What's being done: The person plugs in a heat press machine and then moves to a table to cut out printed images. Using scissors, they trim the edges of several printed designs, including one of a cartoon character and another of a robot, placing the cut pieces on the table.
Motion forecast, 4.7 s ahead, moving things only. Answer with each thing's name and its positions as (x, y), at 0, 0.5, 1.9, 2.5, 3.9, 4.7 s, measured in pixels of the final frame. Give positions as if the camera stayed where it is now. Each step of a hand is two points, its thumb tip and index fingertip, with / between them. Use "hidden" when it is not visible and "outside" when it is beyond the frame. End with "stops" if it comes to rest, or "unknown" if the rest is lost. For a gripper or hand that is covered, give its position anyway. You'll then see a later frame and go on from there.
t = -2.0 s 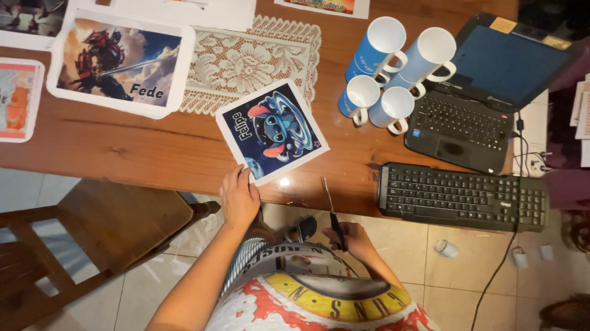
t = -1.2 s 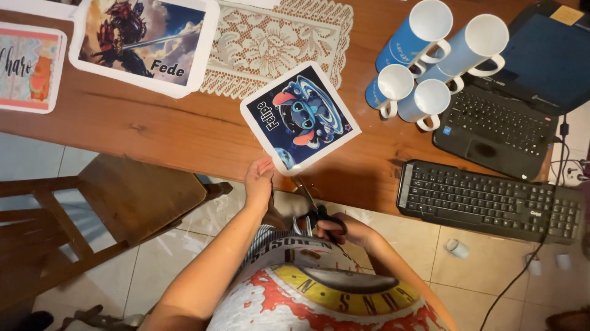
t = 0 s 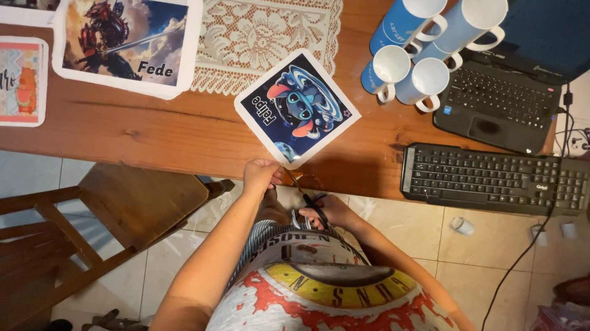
black-handled scissors: (302, 193) (304, 192) (305, 189) (302, 187) (299, 182) (294, 177)
left hand: (279, 163)/(278, 166) (282, 165)/(281, 169) (282, 169)/(282, 169) (281, 170)/(282, 171) (283, 173)/(286, 172) (283, 175)/(285, 172)
right hand: (297, 213)/(309, 220) (300, 213)/(312, 220) (300, 208)/(314, 213) (298, 205)/(313, 212) (291, 199)/(309, 206) (289, 196)/(306, 201)

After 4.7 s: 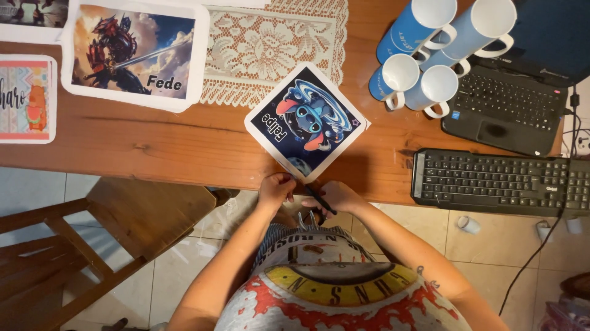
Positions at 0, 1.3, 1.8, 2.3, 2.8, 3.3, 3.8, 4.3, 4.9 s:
black-handled scissors: (307, 188) (298, 180) (294, 176) (291, 174) (286, 169) (283, 166) (280, 163) (277, 161) (272, 157)
left hand: (294, 184)/(296, 181) (297, 182)/(298, 182) (299, 181)/(298, 181) (299, 185)/(297, 182) (300, 183)/(297, 180) (306, 186)/(304, 189) (304, 186)/(304, 188) (301, 186)/(298, 193) (299, 183)/(299, 190)
right hand: (303, 206)/(320, 210) (305, 194)/(306, 198) (306, 187)/(306, 195) (303, 184)/(308, 194) (299, 182)/(307, 190) (299, 173)/(305, 183) (295, 172)/(302, 182) (290, 169)/(295, 178) (282, 168)/(286, 175)

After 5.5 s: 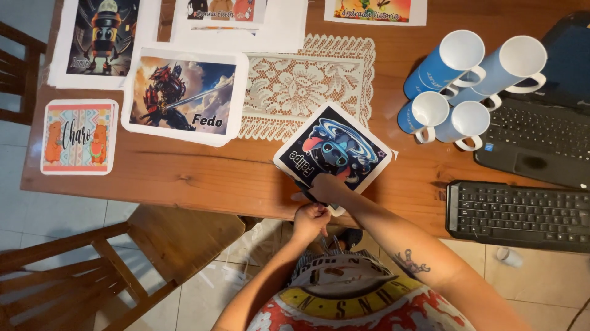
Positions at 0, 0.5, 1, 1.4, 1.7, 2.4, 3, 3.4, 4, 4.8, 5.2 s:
black-handled scissors: (299, 184) (295, 181) (291, 195) (345, 186) (388, 170) (355, 208) (390, 195) (421, 209) (442, 258) (433, 268) (435, 270)
Stitch print named Felipe: (334, 158) (334, 157) (329, 158) (330, 158) (329, 158) (337, 175) (355, 231) (374, 252) (394, 294) (391, 309) (392, 316)
left hand: (328, 214)/(327, 215) (329, 215)/(329, 218) (318, 239)/(315, 237) (252, 291)/(248, 291) (262, 250)/(261, 248) (340, 226)/(340, 221) (356, 221)/(358, 221) (391, 247)/(393, 245) (416, 291)/(420, 279) (403, 301)/(417, 295) (407, 309)/(413, 306)
right hand: (307, 195)/(312, 200) (304, 191)/(311, 198) (305, 210)/(315, 209) (349, 195)/(351, 199) (376, 184)/(386, 191) (351, 226)/(355, 211) (368, 231)/(376, 226) (390, 250)/(402, 246) (444, 314)/(481, 283) (443, 311)/(487, 289) (455, 313)/(493, 293)

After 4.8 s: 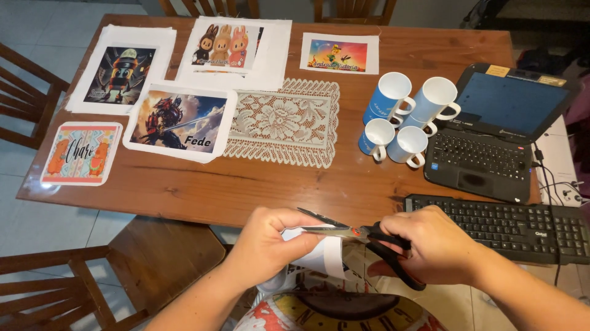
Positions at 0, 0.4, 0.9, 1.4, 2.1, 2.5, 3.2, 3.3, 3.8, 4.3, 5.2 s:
black-handled scissors: (360, 234) (362, 237) (364, 243) (361, 237) (470, 163) (414, 205) (365, 230) (365, 232) (367, 231) stops
Stitch print named Felipe: (316, 255) (316, 258) (315, 267) (318, 265) (358, 234) (342, 222) (329, 256) (329, 258) (331, 259) (340, 260) (340, 265)
left hand: (318, 235)/(330, 233) (319, 239)/(326, 240) (321, 250)/(322, 256) (328, 249)/(317, 257) (297, 230)/(292, 231) (304, 206)/(312, 206) (332, 239)/(340, 241) (337, 240)/(341, 244) (337, 240)/(344, 245) (338, 240)/(301, 251) (343, 244)/(315, 257)
right hand: (368, 271)/(401, 248) (378, 272)/(407, 252) (380, 271)/(417, 251) (381, 264)/(407, 251) (426, 206)/(433, 204) (405, 237)/(421, 233) (373, 270)/(408, 242) (372, 269)/(406, 241) (380, 267)/(417, 243) (391, 257)/(423, 240) (389, 261)/(418, 238)

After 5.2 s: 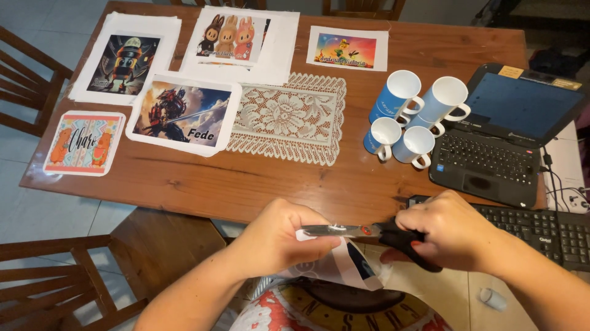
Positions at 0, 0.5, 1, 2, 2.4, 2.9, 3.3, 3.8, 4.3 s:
black-handled scissors: (369, 231) (406, 162) (399, 200) (305, 199) (272, 209) (271, 211) (269, 207) (303, 214) (334, 223)
Stitch print named Felipe: (336, 262) (295, 223) (252, 170) (290, 180) (290, 180) (290, 180) (290, 180) (290, 180) (299, 182)
left hand: (339, 242)/(310, 255) (256, 182)/(265, 179) (289, 164)/(292, 161) (239, 211)/(236, 207) (235, 205)/(230, 203) (234, 208)/(229, 206) (239, 214)/(233, 211) (218, 275)/(217, 270) (272, 170)/(257, 157)
right hand: (385, 260)/(416, 238) (372, 198)/(369, 181) (376, 225)/(375, 235) (304, 208)/(307, 215) (261, 218)/(274, 235) (269, 221)/(280, 232) (263, 218)/(275, 229) (294, 223)/(305, 233) (328, 240)/(335, 247)

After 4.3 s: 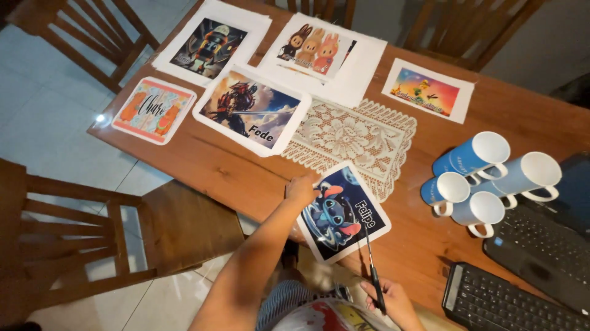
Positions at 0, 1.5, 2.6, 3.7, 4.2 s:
black-handled scissors: (372, 268) (297, 160) (331, 212) (330, 188) (332, 197)
Stitch print named Felipe: (341, 211) (162, 115) stops
left hand: (321, 193)/(309, 175) (183, 64)/(187, 55) (330, 69)/(330, 70) (330, 74)/(330, 73) (329, 79)/(332, 72)
right hand: (361, 284)/(367, 294) (286, 167)/(291, 176) (325, 232)/(345, 226) (328, 204)/(342, 196) (329, 214)/(344, 207)

